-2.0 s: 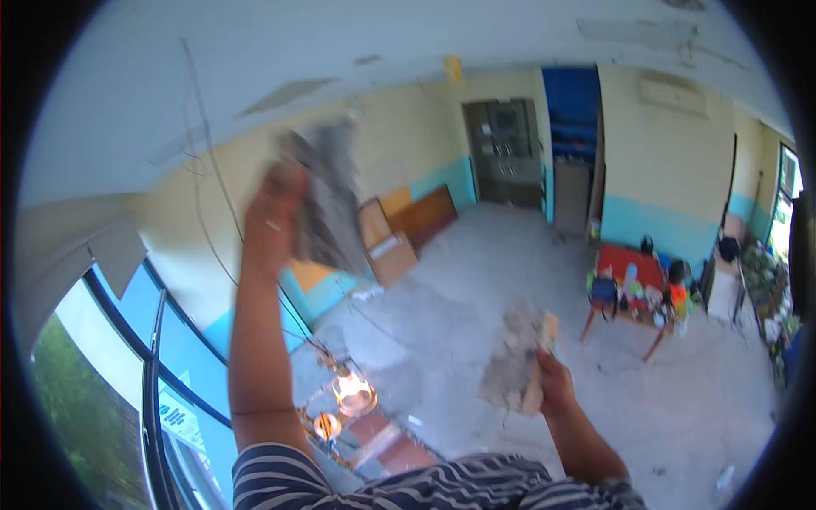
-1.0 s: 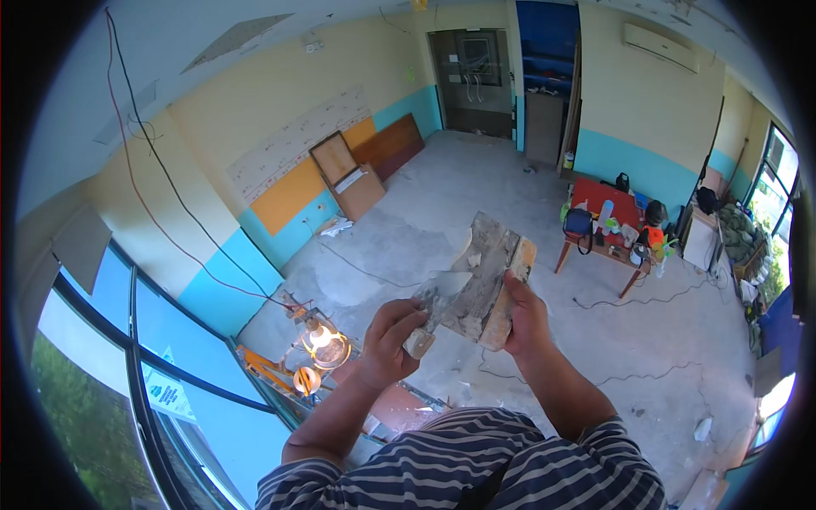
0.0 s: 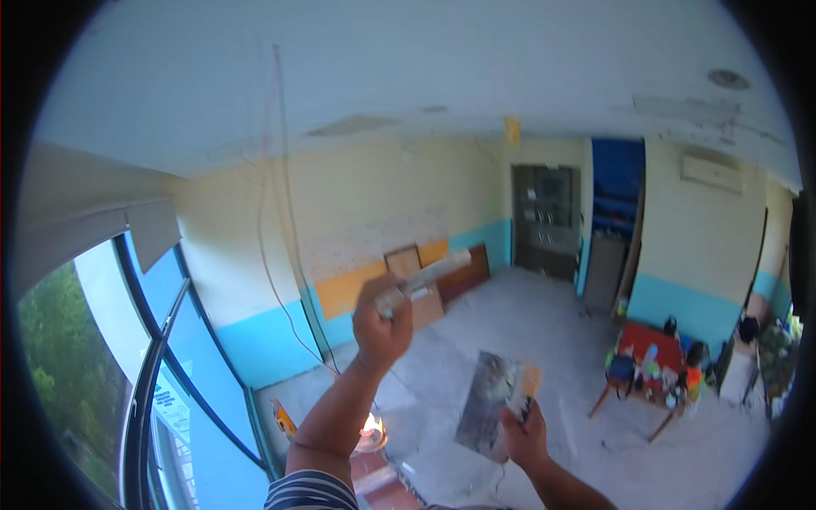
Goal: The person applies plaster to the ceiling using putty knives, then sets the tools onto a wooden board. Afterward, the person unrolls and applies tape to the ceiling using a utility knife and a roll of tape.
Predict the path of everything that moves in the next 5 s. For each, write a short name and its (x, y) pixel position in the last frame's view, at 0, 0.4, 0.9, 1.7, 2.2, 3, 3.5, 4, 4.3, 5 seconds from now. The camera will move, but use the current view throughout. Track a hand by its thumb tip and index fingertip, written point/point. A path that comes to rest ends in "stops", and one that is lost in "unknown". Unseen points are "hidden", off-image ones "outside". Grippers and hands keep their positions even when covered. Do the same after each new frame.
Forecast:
small putty knife with wooden handle: (421, 280) (289, 13) (260, 6) (301, 157) (564, 445) outside outside outside (514, 509) (526, 504)
wide putty knife with wooden handle: (495, 404) (530, 414) (560, 428) (549, 444) (588, 475) outside hidden hidden hidden hidden
left hand: (410, 291)/(398, 278) (277, 18)/(262, 20) (248, 6)/(235, 21) (360, 152)/(358, 145) (578, 435)/(563, 438) outside outside outside/(522, 504) outside/(521, 502) (531, 509)/(534, 498)
right hand: (506, 413)/(515, 401) (539, 424)/(544, 413) (564, 437)/(571, 433) (564, 442)/(559, 438) (603, 476)/(593, 474) outside unknown

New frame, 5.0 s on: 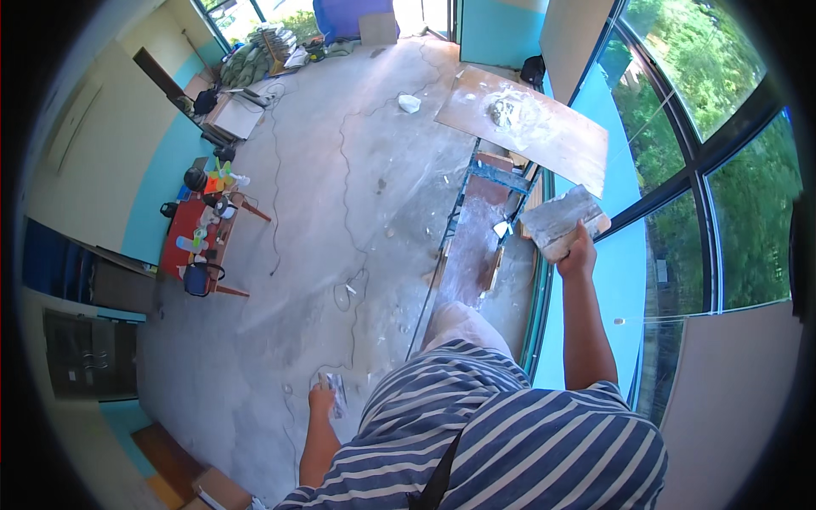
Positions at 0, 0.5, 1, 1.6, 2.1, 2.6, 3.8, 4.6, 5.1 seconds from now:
small putty knife with wooden handle: (333, 394) (364, 298) (474, 138) (509, 115) (514, 119) (500, 86) (267, 287) (288, 428) (291, 435)
wide putty knife with wooden handle: (564, 223) (545, 188) (527, 155) (521, 144) (522, 145) (512, 110) (292, 226) (292, 395) (273, 350)
left hand: (335, 389)/(324, 387) (365, 294)/(356, 287) (468, 145)/(466, 136) (506, 117)/(504, 119) (511, 121)/(509, 118) (491, 93)/(496, 82) (296, 304)/(269, 287) (261, 430)/(264, 419) (277, 441)/(272, 447)
right hand: (578, 220)/(572, 217) (557, 182)/(554, 186) (537, 148)/(535, 153) (526, 138)/(527, 146) (523, 140)/(525, 146) (524, 105)/(517, 109) (295, 205)/(283, 224) (275, 373)/(283, 388) (262, 327)/(266, 344)

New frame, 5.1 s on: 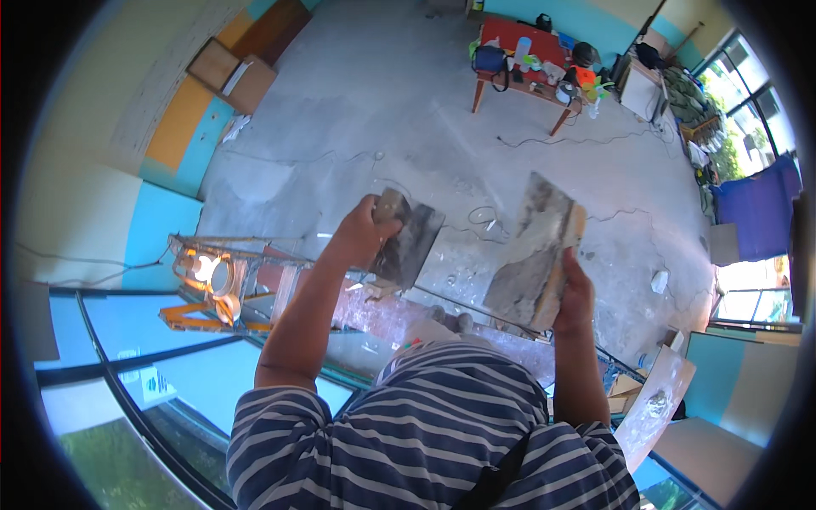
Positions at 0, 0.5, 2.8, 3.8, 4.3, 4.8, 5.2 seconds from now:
small putty knife with wooden handle: (405, 240) (370, 243) hidden hidden hidden hidden (243, 175)
wide putty knife with wooden handle: (537, 252) (546, 250) (401, 110) (379, 132) (401, 134) (356, 132) (320, 182)
left hand: (397, 223)/(380, 207) (358, 242)/(344, 232) unknown
right hand: (568, 249)/(540, 241) (579, 253)/(560, 239) (444, 133)/(430, 117) (427, 134)/(402, 130) (447, 138)/(427, 136) (392, 115)/(372, 124) (342, 181)/(327, 174)

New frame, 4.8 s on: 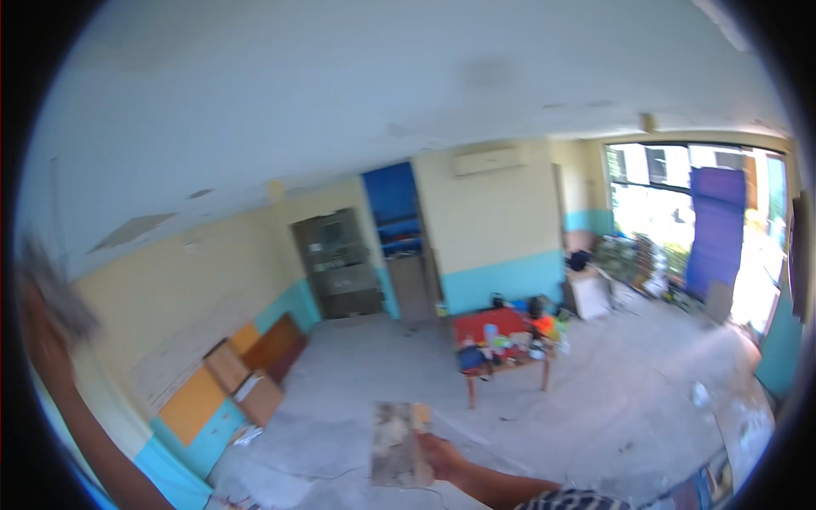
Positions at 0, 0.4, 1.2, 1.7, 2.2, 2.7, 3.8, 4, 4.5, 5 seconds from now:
small putty knife with wooden handle: (195, 372) (355, 461) (330, 489) (304, 469) hidden hidden hidden (91, 378) (280, 466) (57, 316)
wide putty knife with wooden handle: (402, 444) (396, 463) (390, 443) (355, 437) (349, 450) (371, 437) (357, 449) (339, 451) (321, 449) (339, 441)
right hand: (419, 433)/(408, 439) (408, 460)/(397, 461) (411, 429)/(406, 425) (370, 452)/(367, 438) (366, 450)/(361, 438) (387, 438)/(390, 429) (375, 445)/(371, 435) (358, 443)/(347, 431) (337, 458)/(334, 443) (354, 435)/(349, 424)

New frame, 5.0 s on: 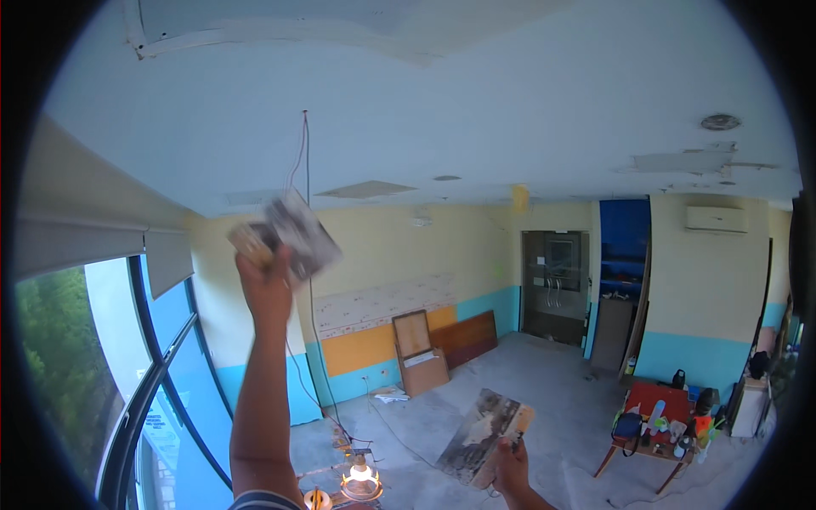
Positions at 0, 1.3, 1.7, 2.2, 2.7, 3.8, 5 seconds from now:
small putty knife with wooden handle: (291, 238) (244, 47) (155, 63) (178, 60) (182, 96) (413, 429) (403, 454)
wide putty knife with wooden handle: (486, 439) (503, 450) (511, 454) (514, 451) (514, 460) (470, 472) (477, 478)
left hand: (287, 249)/(265, 242) (244, 50)/(205, 50) (153, 67)/(125, 88) (165, 67)/(175, 65) (166, 101)/(155, 111) (410, 405)/(408, 405) (392, 466)/(402, 454)
right hand: (502, 441)/(503, 430) (514, 458)/(522, 450) (522, 464)/(528, 456) (526, 461)/(538, 455) (525, 465)/(533, 459) (497, 464)/(477, 463) (498, 466)/(491, 464)

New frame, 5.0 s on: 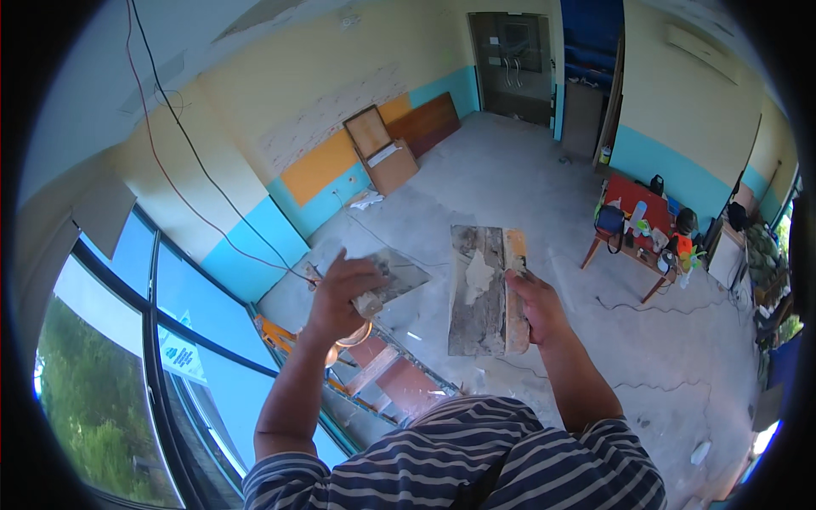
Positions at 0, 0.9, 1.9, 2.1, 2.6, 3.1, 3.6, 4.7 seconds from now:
wide putty knife with wooden handle: (487, 291) (498, 264) (506, 269) (506, 265) (511, 268) (498, 273) (501, 282) (623, 354)
right hand: (512, 272)/(498, 268) (521, 252)/(504, 249) (533, 260)/(537, 274) (536, 266)/(533, 275) (538, 271)/(530, 271) (529, 267)/(518, 272) (533, 288)/(514, 283) (642, 359)/(632, 348)

